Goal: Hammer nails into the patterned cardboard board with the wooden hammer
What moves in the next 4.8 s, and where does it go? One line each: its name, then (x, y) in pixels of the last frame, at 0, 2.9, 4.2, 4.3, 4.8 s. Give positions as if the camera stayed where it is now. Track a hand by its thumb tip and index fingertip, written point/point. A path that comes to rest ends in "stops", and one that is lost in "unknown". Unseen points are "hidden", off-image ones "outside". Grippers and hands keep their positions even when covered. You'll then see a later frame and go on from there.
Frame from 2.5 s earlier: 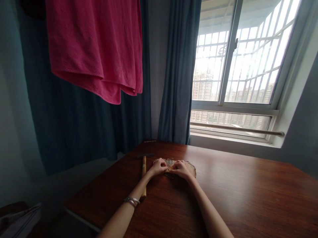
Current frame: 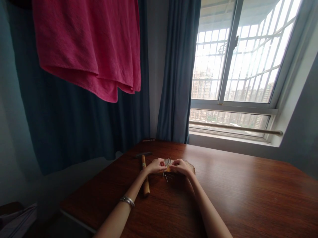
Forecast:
bunch of metal nails: (168, 163) (166, 176) stops
left hand: (167, 168)/(165, 167) (167, 170)/(167, 170) (163, 163)/(167, 161) (159, 158)/(162, 156) (157, 157)/(159, 156)

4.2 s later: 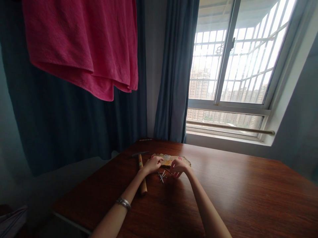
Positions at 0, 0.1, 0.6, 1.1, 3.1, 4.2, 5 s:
patterned cardboard piece: (169, 161) (169, 161) (168, 161) (170, 161) (214, 186) (223, 194) (220, 189)
left hand: (160, 163)/(164, 161) (156, 158)/(158, 155) (154, 156)/(156, 156) (166, 155)/(165, 152) unknown
right hand: (172, 174)/(171, 173) (174, 173)/(173, 172) (173, 165)/(174, 161) (176, 164)/(174, 164) (210, 166)/(216, 173) (220, 184)/(217, 178) (219, 179)/(221, 180)

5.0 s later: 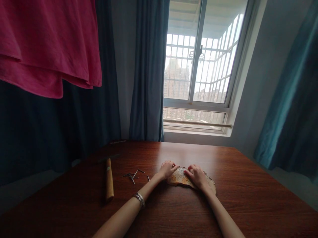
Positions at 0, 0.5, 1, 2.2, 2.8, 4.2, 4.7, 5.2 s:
metal nail: (149, 178) (149, 178) hidden (168, 164) (184, 170) hidden (182, 169) (183, 169)
left hand: (178, 168)/(176, 166) (177, 187)/(178, 164) (175, 175)/(175, 164) (167, 165)/(168, 165) (183, 168)/(184, 167) unknown
right hand: (186, 170)/(188, 170) (193, 183)/(193, 168) (191, 183)/(192, 167) (189, 180)/(189, 168) (189, 180)/(189, 168) (153, 172)/(151, 167) (95, 203)/(115, 182) (97, 200)/(113, 187)

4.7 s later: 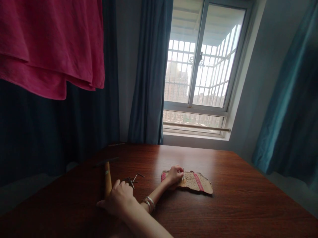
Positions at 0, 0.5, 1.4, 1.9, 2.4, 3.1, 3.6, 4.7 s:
wooden-handled hammer: (108, 179) (108, 179) (113, 173) (125, 161) (185, 161) (197, 178) (195, 180) (195, 183)
right hand: (94, 209)/(115, 187) (95, 206)/(112, 191) (114, 180)/(113, 183) (127, 169)/(125, 178) (182, 179)/(184, 181) (204, 199)/(201, 200) (200, 199)/(198, 200) (198, 204)/(197, 204)

